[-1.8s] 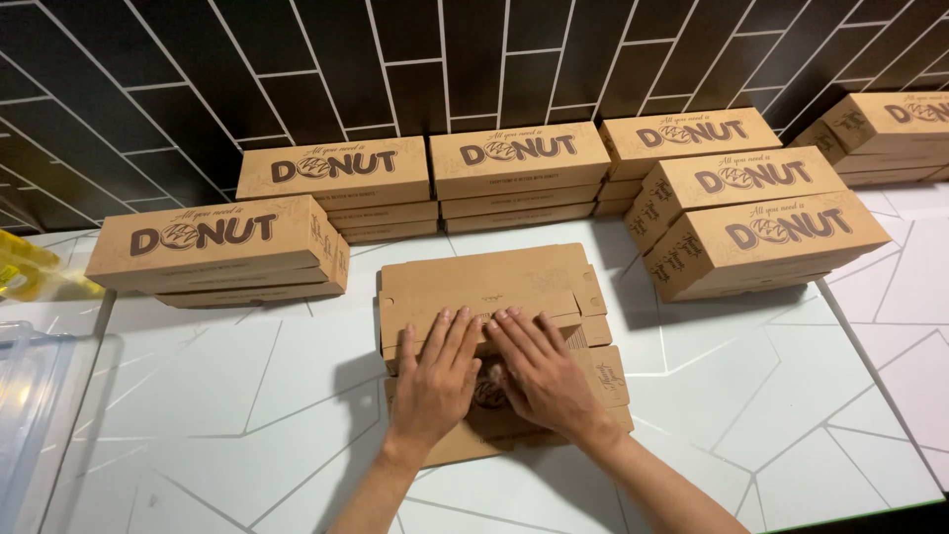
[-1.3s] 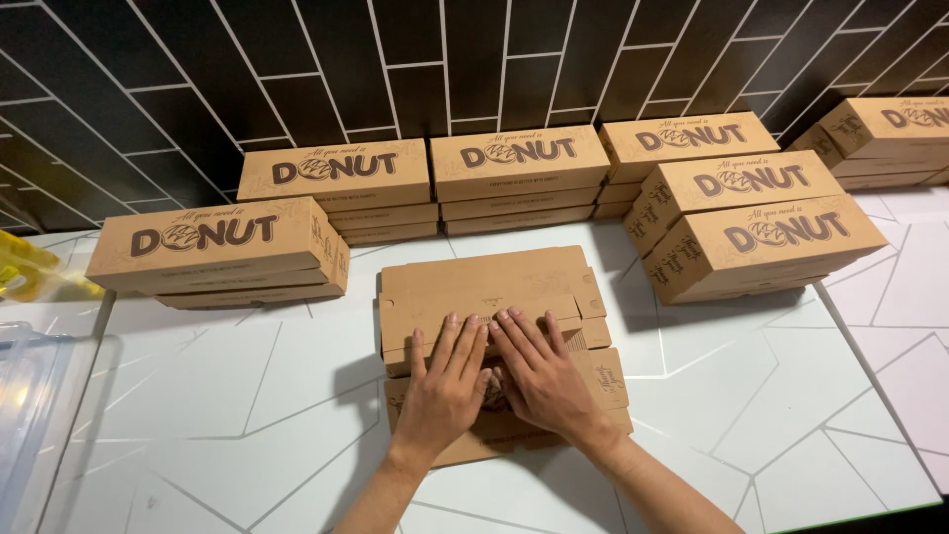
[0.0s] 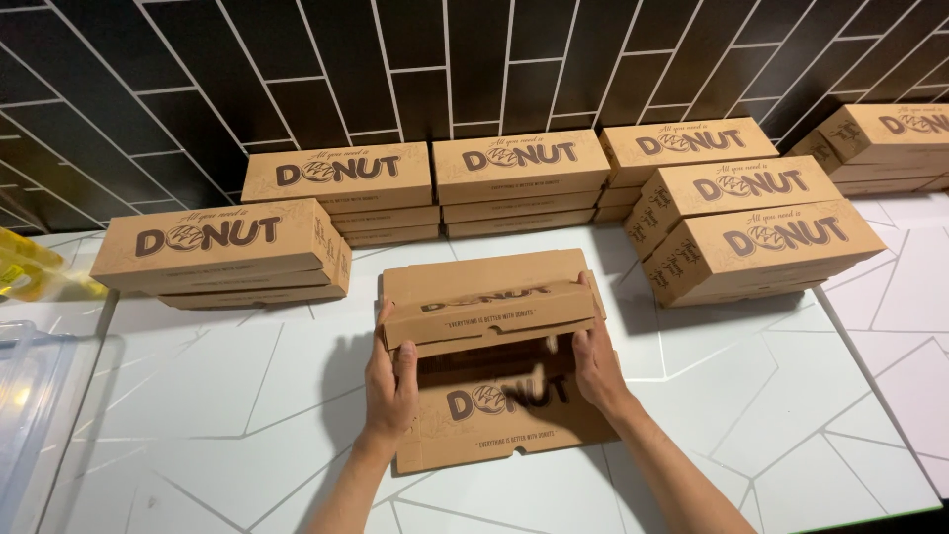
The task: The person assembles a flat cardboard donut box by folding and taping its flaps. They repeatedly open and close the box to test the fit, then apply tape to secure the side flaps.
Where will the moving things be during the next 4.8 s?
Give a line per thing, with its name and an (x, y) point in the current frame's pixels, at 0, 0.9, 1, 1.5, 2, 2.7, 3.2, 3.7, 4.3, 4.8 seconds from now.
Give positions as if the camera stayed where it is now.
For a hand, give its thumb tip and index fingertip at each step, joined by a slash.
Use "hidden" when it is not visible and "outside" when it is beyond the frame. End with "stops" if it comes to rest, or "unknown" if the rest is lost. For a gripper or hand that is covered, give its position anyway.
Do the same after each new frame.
left hand: (404, 343)/(385, 304) (405, 324)/(392, 289) (404, 323)/(393, 290) (403, 325)/(393, 290) (402, 320)/(391, 289) (401, 312)/(391, 283) (404, 313)/(393, 284) stops
right hand: (579, 334)/(585, 275) (561, 318)/(571, 281) (561, 318)/(572, 282) (561, 317)/(570, 273) (559, 314)/(556, 280) stops

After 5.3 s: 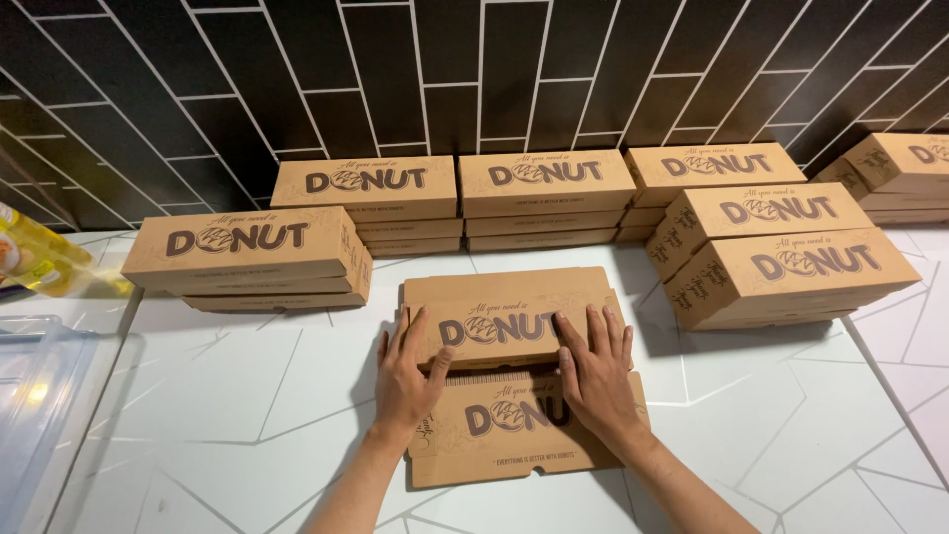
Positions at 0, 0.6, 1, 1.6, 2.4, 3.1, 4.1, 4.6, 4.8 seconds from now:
brown cardboard donut box: (497, 329) (503, 330) (503, 333) (504, 329) (463, 341) (247, 361) (264, 337) stops
left hand: (451, 345)/(429, 308) (455, 360)/(430, 314) (457, 372)/(403, 320) (421, 354)/(410, 320) (458, 369)/(459, 377) (243, 379)/(247, 372) (245, 362)/(199, 369) (337, 395)/(321, 411) (473, 499)/(459, 416)
right hand: (562, 351)/(559, 316) (573, 341)/(600, 306) (571, 354)/(598, 321) (591, 344)/(597, 308) (563, 361)/(562, 329) (643, 369)/(624, 339) (636, 365)/(621, 333) (590, 426)/(587, 370) (553, 513)/(533, 412)

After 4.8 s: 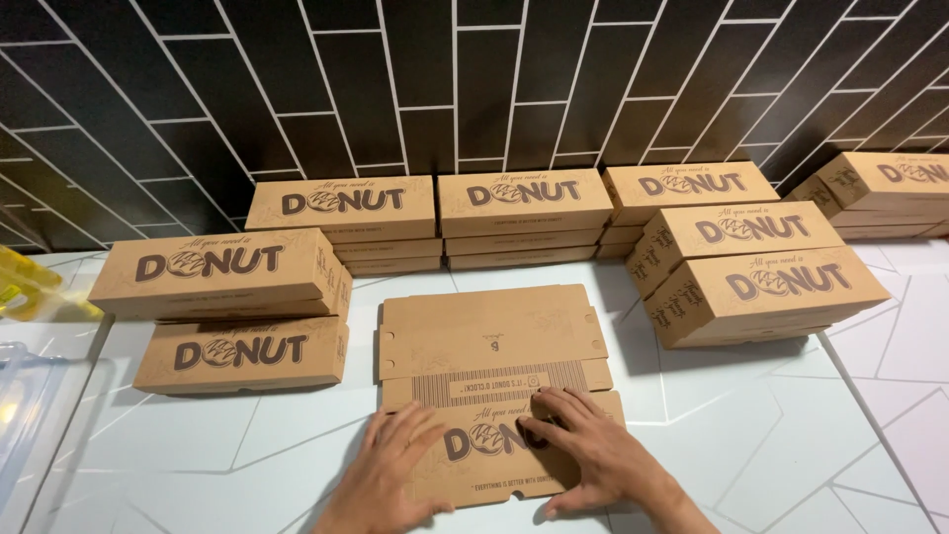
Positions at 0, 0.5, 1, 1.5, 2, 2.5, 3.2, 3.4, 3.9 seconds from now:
flat cardboard donut box blank: (495, 386) (498, 387) (499, 384) (501, 383) (507, 362) (517, 419) (506, 391) (504, 381) (505, 376)
left hand: (461, 509)/(447, 425) (463, 514)/(451, 435) (423, 505)/(425, 464) (421, 512)/(429, 466) (377, 441)/(408, 420) (382, 348)/(373, 324) (479, 365)/(461, 325) (479, 354)/(461, 319) (478, 339)/(474, 282)
right hand: (540, 521)/(521, 420) (543, 507)/(523, 429) (582, 480)/(567, 448) (609, 460)/(590, 432) (650, 404)/(626, 383) (686, 348)/(689, 363) (577, 323)/(595, 310) (543, 358)/(546, 314) (488, 424)/(485, 368)

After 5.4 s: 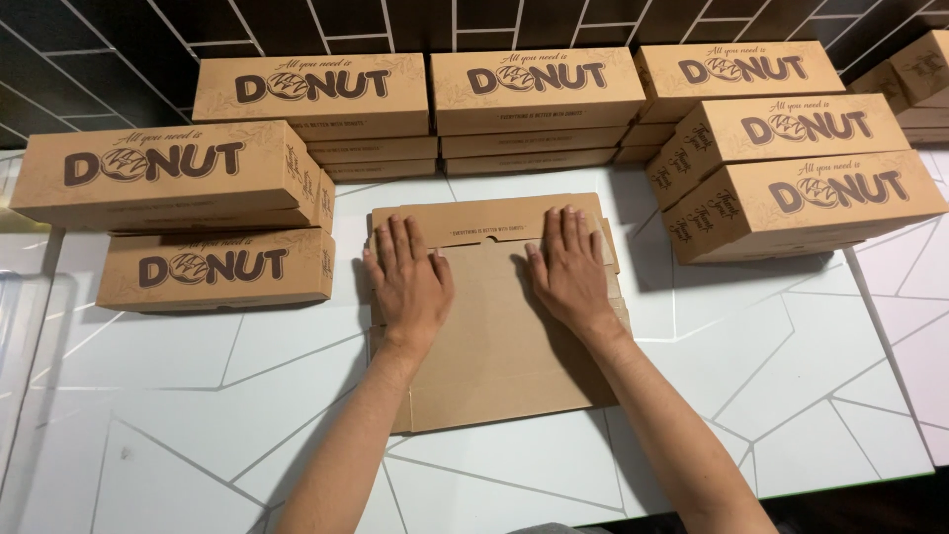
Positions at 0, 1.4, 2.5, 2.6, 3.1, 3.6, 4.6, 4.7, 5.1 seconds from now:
left hand: (437, 256)/(412, 222) (445, 255)/(413, 221) (449, 258)/(421, 221) (476, 269)/(468, 227) (467, 270)/(472, 231) (450, 259)/(422, 223) (439, 259)/(407, 224) (449, 260)/(418, 223) (478, 281)/(488, 236)
right hand: (528, 245)/(552, 211) (537, 247)/(571, 212) (529, 242)/(561, 210) (504, 262)/(517, 221) (510, 260)/(512, 224) (531, 245)/(557, 211) (533, 243)/(576, 215) (524, 249)/(557, 214) (494, 281)/(491, 239)

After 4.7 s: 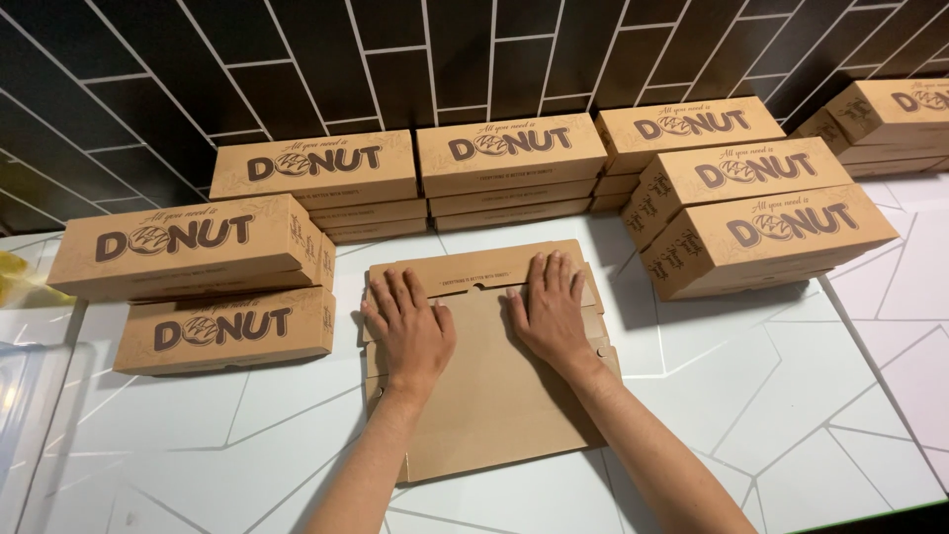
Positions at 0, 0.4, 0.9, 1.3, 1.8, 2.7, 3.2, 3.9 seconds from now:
left hand: (438, 306)/(408, 274) (466, 324)/(474, 282) (426, 304)/(396, 276) (476, 327)/(478, 288) (435, 302)/(420, 274) (457, 306)/(449, 276) (478, 317)/(463, 282) (434, 299)/(407, 275)
right hand: (507, 292)/(537, 258) (481, 323)/(477, 284) (520, 284)/(555, 256) (483, 326)/(482, 284) (516, 284)/(534, 256) (497, 301)/(503, 266) (481, 327)/(484, 283) (520, 286)/(547, 258)

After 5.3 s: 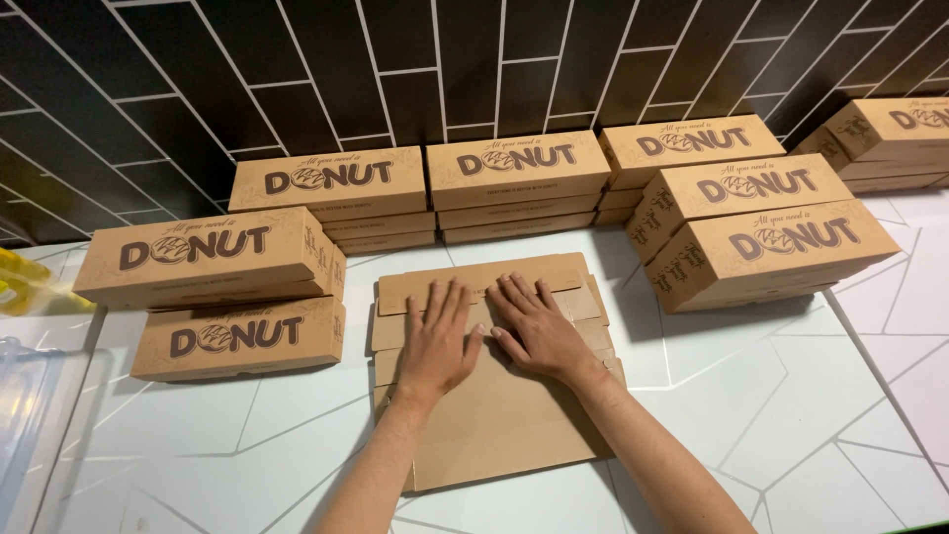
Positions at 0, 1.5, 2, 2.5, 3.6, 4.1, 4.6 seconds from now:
left hand: (482, 327)/(468, 289) (468, 320)/(459, 289) (451, 311)/(423, 286) (479, 324)/(479, 297) (480, 325)/(484, 299) (446, 309)/(415, 285) (479, 327)/(481, 297)
right hand: (488, 334)/(489, 293) (501, 316)/(501, 283) (504, 307)/(520, 273) (493, 326)/(486, 293) (491, 329)/(489, 294) (513, 302)/(546, 270) (491, 333)/(484, 296)

